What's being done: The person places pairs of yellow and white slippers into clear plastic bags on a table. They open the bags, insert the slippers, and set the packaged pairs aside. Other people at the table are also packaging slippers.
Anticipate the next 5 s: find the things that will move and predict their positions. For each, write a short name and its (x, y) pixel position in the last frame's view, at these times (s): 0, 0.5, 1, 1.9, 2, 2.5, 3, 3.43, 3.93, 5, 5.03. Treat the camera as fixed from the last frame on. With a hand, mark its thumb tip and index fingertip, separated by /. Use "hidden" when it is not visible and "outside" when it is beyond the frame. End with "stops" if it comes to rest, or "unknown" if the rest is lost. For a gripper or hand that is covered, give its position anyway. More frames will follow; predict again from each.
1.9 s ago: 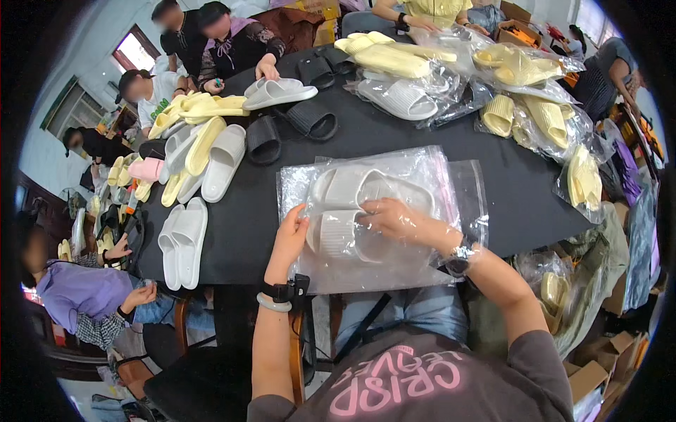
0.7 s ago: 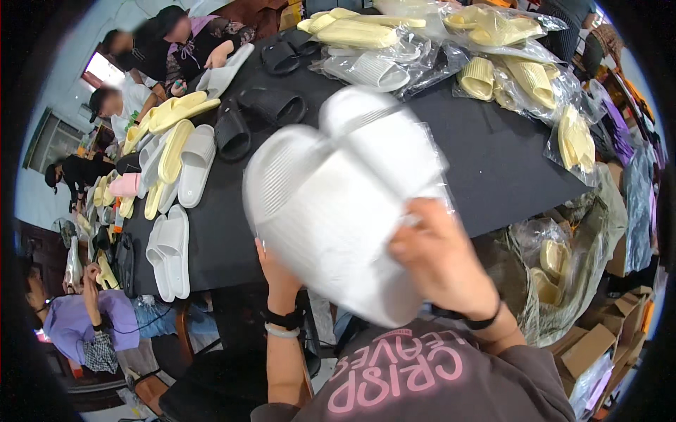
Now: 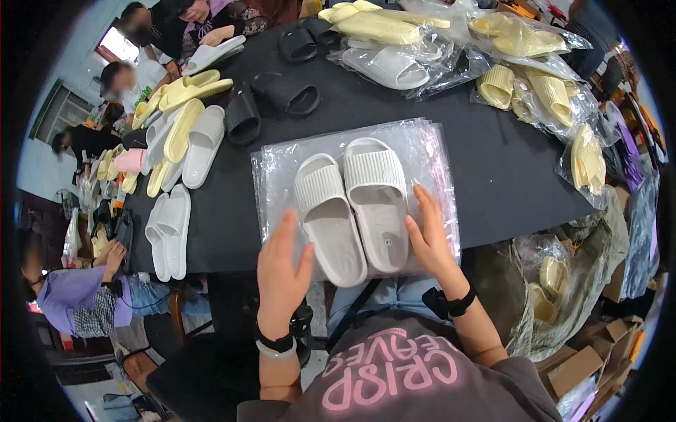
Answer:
pair of white slippers: (352, 209) (329, 213) (228, 237) (182, 225) (174, 237) (174, 226) stops
pair of yellow slippers: (587, 160) (587, 160) (587, 160) (587, 160) (587, 160) (587, 160) (587, 160) (583, 157) (547, 161) (389, 195) (391, 193)
clear plastic bag: (584, 166) (584, 166) (584, 166) (584, 166) (584, 166) (584, 166) (584, 166) (581, 161) (547, 160) (391, 193) (392, 192)
left hand: (314, 247)/(297, 213) (342, 225)/(330, 209) (226, 246)/(222, 238) (180, 232)/(180, 223) (173, 248)/(171, 234) (337, 254)/(322, 225) (340, 246)/(324, 218) (343, 244)/(327, 215) (341, 243)/(325, 215) (336, 239)/(323, 216) (333, 240)/(321, 217)

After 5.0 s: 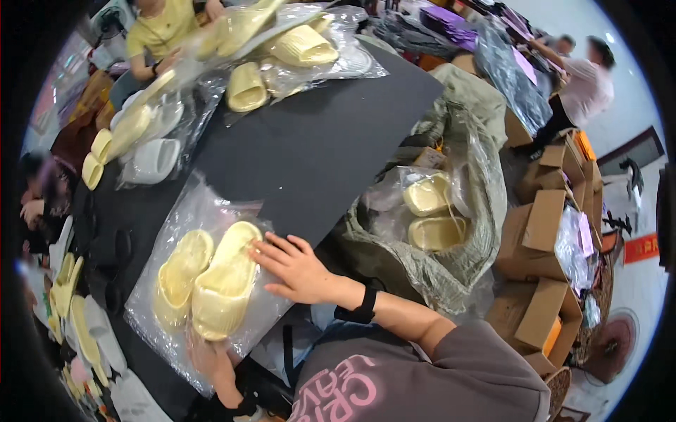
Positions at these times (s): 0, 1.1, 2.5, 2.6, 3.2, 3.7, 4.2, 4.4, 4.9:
clear plastic bag: (209, 274) (201, 262) stops
green woven sack of slippers: (431, 203) (431, 203) (431, 203) (434, 206) (447, 237) (594, 219) hidden hidden outside
left hand: (217, 334)/(197, 322) (245, 349)/(259, 324) (353, 262)/(342, 258) (359, 259)/(343, 259) (346, 273)/(356, 272) (459, 275)/(468, 267) (609, 106)/(613, 120) (590, 37)/(596, 58) outside
right hand: (270, 286)/(253, 250) (314, 272)/(292, 268) (470, 250)/(498, 246) (466, 241)/(499, 238) (522, 246)/(517, 241) (622, 302)/(616, 291) unknown

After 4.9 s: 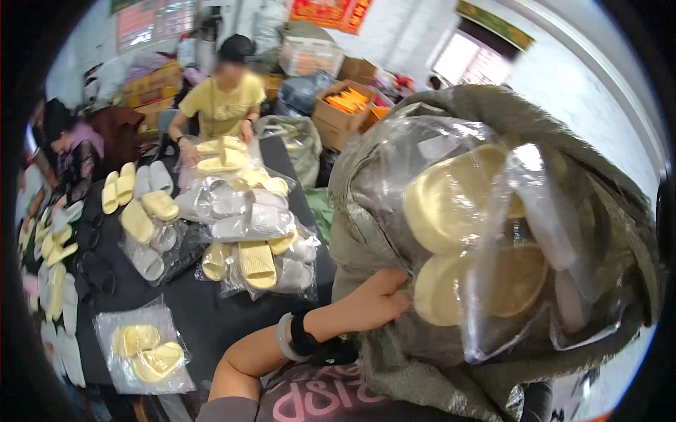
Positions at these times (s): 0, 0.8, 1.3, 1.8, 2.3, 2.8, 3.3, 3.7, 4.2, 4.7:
green woven sack of slippers: (491, 243) (354, 188) (409, 204) (348, 224) (390, 215) (355, 218) (374, 215) (380, 221) (369, 220) (373, 206)
left hand: (408, 295)/(411, 295) (298, 225)/(300, 219) (340, 265)/(345, 245) (283, 293)/(286, 275) (284, 294)/(290, 277) (265, 310)/(265, 298) (275, 284)/(261, 255) (311, 283)/(304, 265) (312, 276)/(302, 275) (312, 247)/(295, 257)
right hand: (458, 88)/(455, 86) (418, 172)/(409, 170) (478, 168)/(474, 168) (392, 204)/(393, 193) (476, 153)/(469, 153) (413, 193)/(412, 186) (467, 214)/(474, 200) (438, 238)/(448, 220) (415, 286)/(416, 279) (424, 169)/(423, 157)

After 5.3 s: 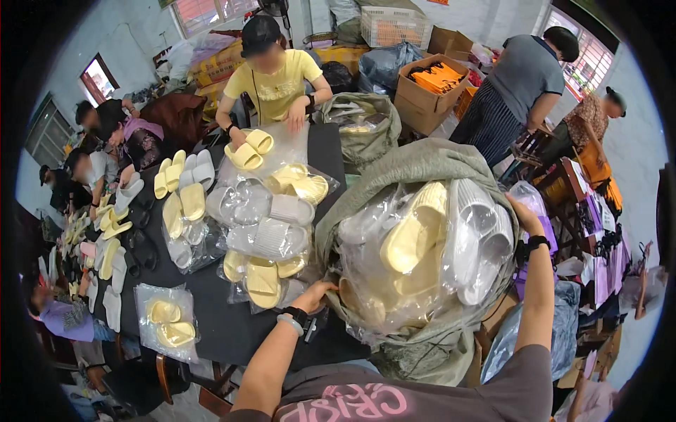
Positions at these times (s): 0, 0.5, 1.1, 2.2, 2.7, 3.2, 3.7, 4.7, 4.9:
green woven sack of slippers: (420, 245) (424, 261) stops
bunch of bagged grey and yellow slippers: (449, 234) (449, 234) (449, 234) (440, 254) (227, 281) (227, 290) (227, 304) stops
wooden stool: hidden hidden (212, 397) (212, 397) (212, 397) (212, 397) (212, 397) (237, 410) (243, 417)
left hand: (334, 290)/(339, 289) (340, 295)/(348, 296) (313, 322)/(312, 317) (201, 373)/(201, 366) (199, 370)/(200, 364) (203, 390)/(202, 385) (189, 419)/(193, 421) (132, 334)/(131, 317) (133, 336)/(132, 323)
right hand: (505, 196)/(496, 201) (517, 226)/(508, 222) (489, 298)/(515, 257) (427, 293)/(443, 278) (251, 322)/(235, 308) (254, 338)/(240, 326) (245, 375)/(238, 364) (240, 419)/(243, 410) (237, 415)/(238, 414)

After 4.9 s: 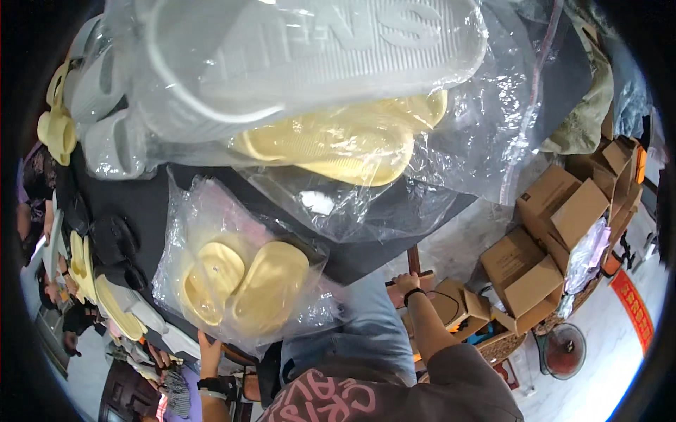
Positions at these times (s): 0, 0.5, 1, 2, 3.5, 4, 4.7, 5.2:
pair of yellow slippers: (243, 285) (243, 285) (243, 285) (243, 285) (226, 304) (229, 303) (225, 282) (223, 283)
clear plastic bag: (249, 279) (249, 279) (249, 279) (249, 279) (233, 311) (239, 316) (237, 306) (232, 311)
left hand: (222, 338)/(205, 321) (226, 337)/(204, 321) (235, 342)/(208, 325) (234, 339)/(207, 323) (224, 327)/(199, 317) (233, 328)/(211, 332) (233, 338)/(218, 331) (228, 331)/(212, 332)
right hand: (397, 284)/(394, 281) (383, 256)/(384, 253) (416, 250)/(418, 249) (423, 213)/(423, 210) (236, 266)/(233, 251) (346, 257)/(312, 272) (271, 289)/(249, 286) (271, 289)/(250, 287)

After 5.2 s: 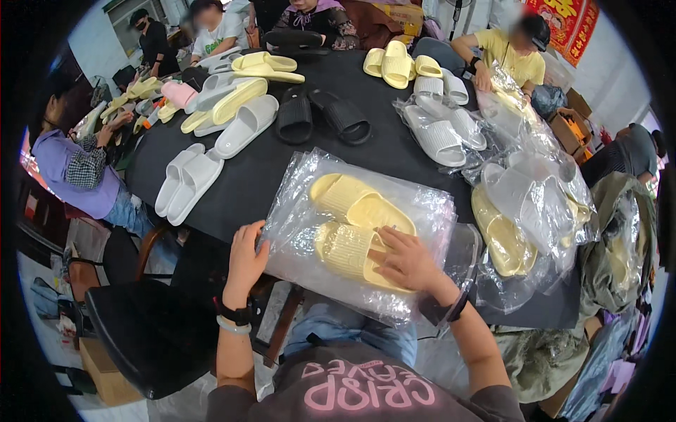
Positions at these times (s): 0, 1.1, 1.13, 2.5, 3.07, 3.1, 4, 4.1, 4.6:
pair of yellow slippers: (361, 229) (355, 217) (357, 219) (339, 236) (408, 235) (401, 234) (382, 235) (379, 234) (296, 212)
left hand: (266, 242)/(263, 222) (288, 225)/(295, 209) (288, 226)/(295, 209) (297, 248)/(287, 209) (298, 248)/(285, 206) (298, 248)/(285, 207) (387, 265)/(391, 237) (385, 258)/(385, 232) (295, 222)/(293, 210)
right hand: (380, 269)/(371, 252) (357, 239)/(358, 231) (363, 239)/(362, 231) (336, 245)/(339, 241) (404, 250)/(407, 249) (398, 249)/(400, 248) (410, 276)/(427, 254) (406, 277)/(423, 253) (399, 279)/(410, 260)

